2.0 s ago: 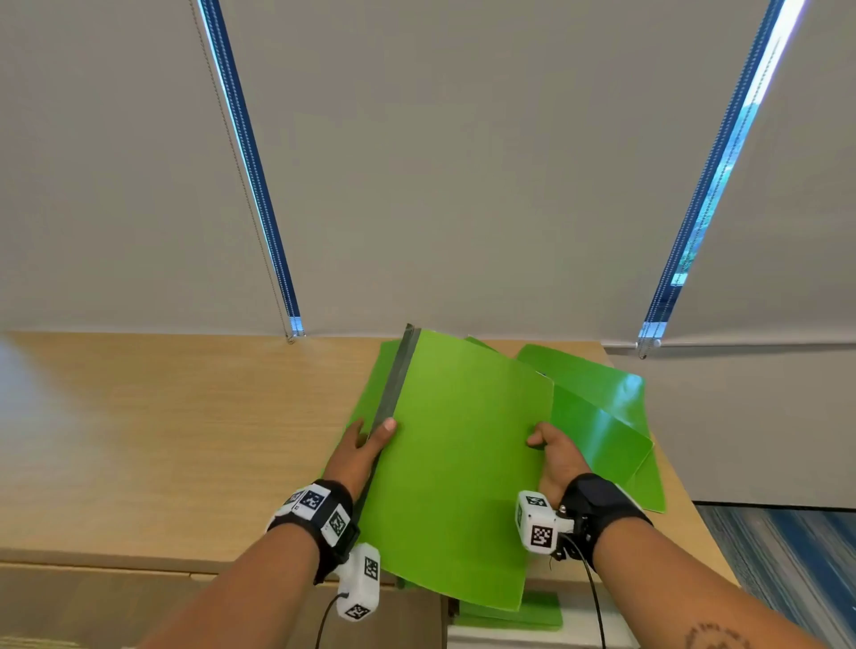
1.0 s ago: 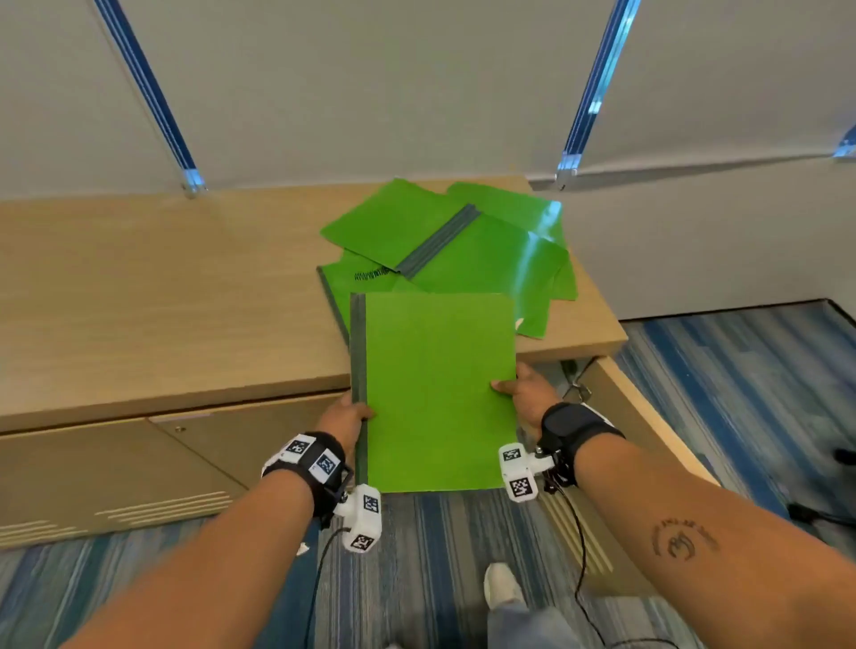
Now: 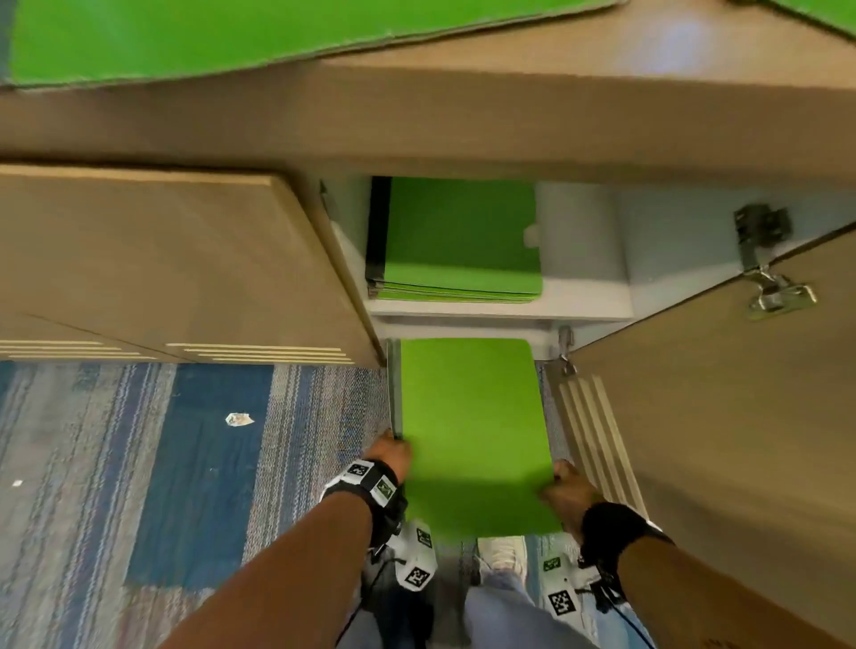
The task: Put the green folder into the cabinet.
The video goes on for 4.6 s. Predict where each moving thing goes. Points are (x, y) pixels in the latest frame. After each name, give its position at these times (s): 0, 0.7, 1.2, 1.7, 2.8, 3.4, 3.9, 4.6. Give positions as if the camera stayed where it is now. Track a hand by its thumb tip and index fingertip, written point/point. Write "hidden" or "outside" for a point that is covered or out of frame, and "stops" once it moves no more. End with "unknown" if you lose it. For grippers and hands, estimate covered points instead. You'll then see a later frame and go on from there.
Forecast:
green folder with grey spine: (473, 435) (458, 361) (441, 343) (440, 332) (443, 372) stops
green folder with black scribble: (254, 33) (254, 33) (254, 33) (254, 33) (254, 33) outside (274, 11) (282, 140)
left hand: (399, 445)/(396, 446) (409, 395)/(400, 390) (395, 394)/(394, 393) (383, 403)/(373, 396) (427, 376)/(394, 319) (184, 106)/outside (105, 303)/(69, 207) outside
right hand: (539, 500)/(533, 486) (505, 404)/(502, 387) (478, 382)/(484, 377) (462, 362)/(472, 358) (460, 355)/(474, 295) (431, 161)/(515, 27) (663, 29)/(600, 90) (450, 340)/(438, 246)

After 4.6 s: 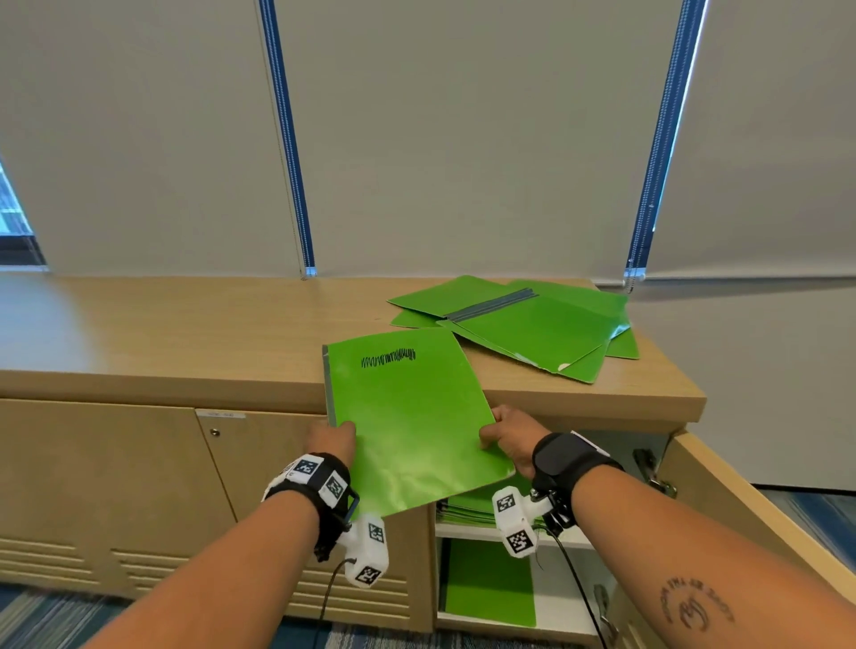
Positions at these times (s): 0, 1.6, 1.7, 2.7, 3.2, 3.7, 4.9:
green folder with black scribble: (412, 419) (504, 647) (505, 632) (485, 586) (485, 582) (491, 572) (491, 572)
green folder with worn corner: (515, 321) (515, 321) (515, 321) (515, 321) (515, 321) (515, 321) (519, 362)
right hand: (483, 451)/(479, 427) outside outside (526, 609)/(522, 594) (504, 600)/(523, 579) (483, 553)/(490, 533) (546, 474)/(535, 447)

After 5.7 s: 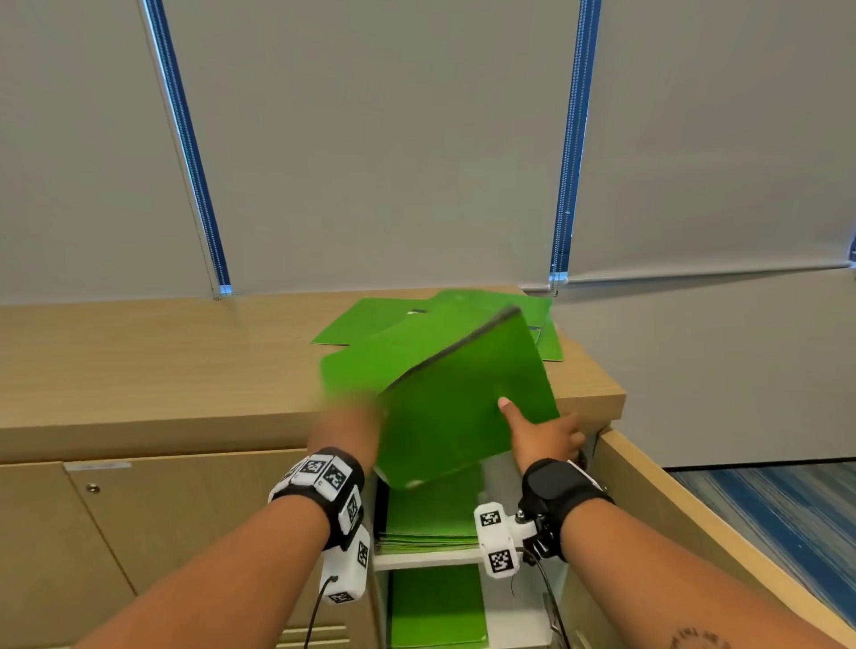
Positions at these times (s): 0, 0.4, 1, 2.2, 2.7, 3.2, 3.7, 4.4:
green folder with worn corner: (448, 388) (451, 362) (396, 330) (445, 640) outside (450, 621) (435, 610) (435, 606)
left hand: (384, 408)/(379, 397) (349, 415)/(361, 417) (296, 419)/(300, 414) outside outside outside outside (396, 591)/(391, 568)
right hand: (505, 400)/(576, 414) (465, 441)/(488, 430) (505, 348)/(481, 354) outside outside (503, 646)/(497, 626) (470, 620)/(479, 598) (442, 583)/(442, 560)

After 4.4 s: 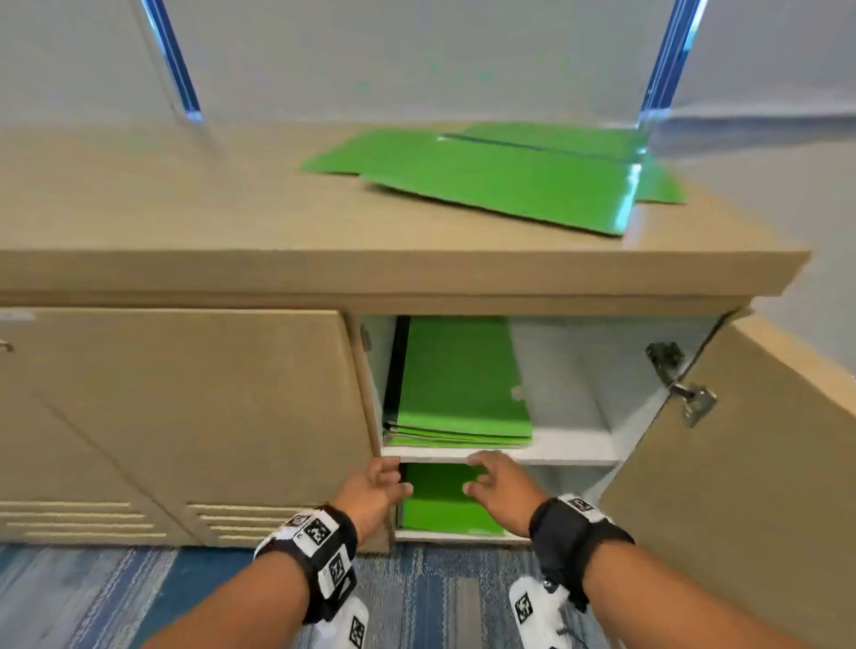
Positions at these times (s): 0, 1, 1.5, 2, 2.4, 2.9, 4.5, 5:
green folder with grey spine: (515, 171) (512, 194) (432, 281) (426, 281) (448, 269) (458, 117) (469, 563) (451, 516)
left hand: (406, 494)/(402, 467) (393, 312)/(394, 283) (453, 280)/(391, 192) (386, 280)/(358, 236) (334, 252)/(324, 259) (251, 167)/(240, 168) unknown
right hand: (463, 488)/(464, 461) (593, 296)/(544, 242) (591, 493)/(527, 421) (548, 435)/(515, 352) (534, 297)/(607, 224) (559, 231)/(569, 196) (542, 622)/(532, 603) (509, 581)/(501, 561)

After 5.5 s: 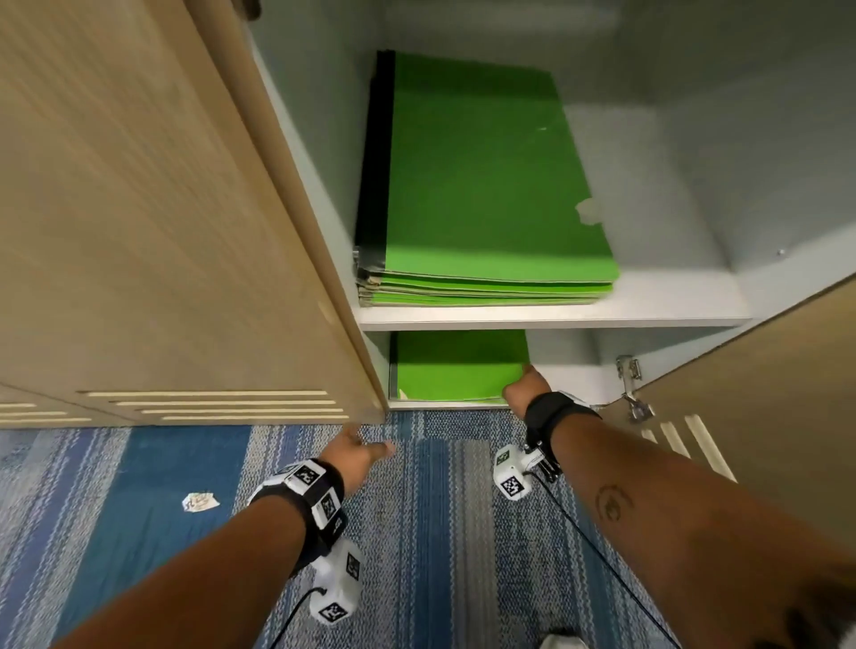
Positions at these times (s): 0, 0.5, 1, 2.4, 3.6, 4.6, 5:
green folder with grey spine: (460, 365) (476, 348) stops
green folder with grey spine: hidden hidden hidden hidden hidden (561, 594) (511, 470)
left hand: (393, 443)/(361, 421) (447, 426)/(416, 393) unknown
right hand: (510, 392)/(517, 372) (487, 393)/(490, 362) unknown

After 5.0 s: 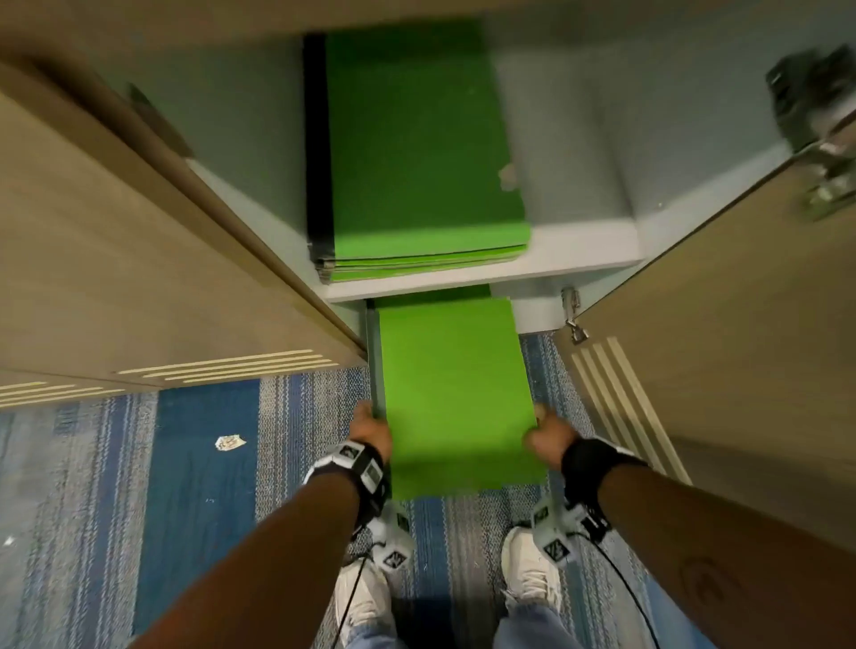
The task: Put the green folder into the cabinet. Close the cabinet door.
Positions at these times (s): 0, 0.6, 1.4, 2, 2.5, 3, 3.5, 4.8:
green folder with grey spine: (455, 396) (438, 333) (426, 312) (424, 314) (424, 312) (418, 316) stops
wooden cabinet door: (729, 341) (729, 341) (729, 341) (729, 341) (729, 341) (729, 341) (729, 341) (640, 434)
left hand: (376, 424)/(375, 406) (394, 367)/(379, 362) (398, 371)/(376, 365) (398, 385)/(380, 371) (405, 360)/(389, 349) (409, 358)/(391, 347) (444, 371)/(403, 321) unknown
right hand: (530, 446)/(517, 423) (497, 360)/(494, 352) (467, 334)/(488, 319) (481, 325)/(508, 303) (474, 325)/(500, 303) (463, 334)/(491, 311) (504, 349)/(529, 302) outside

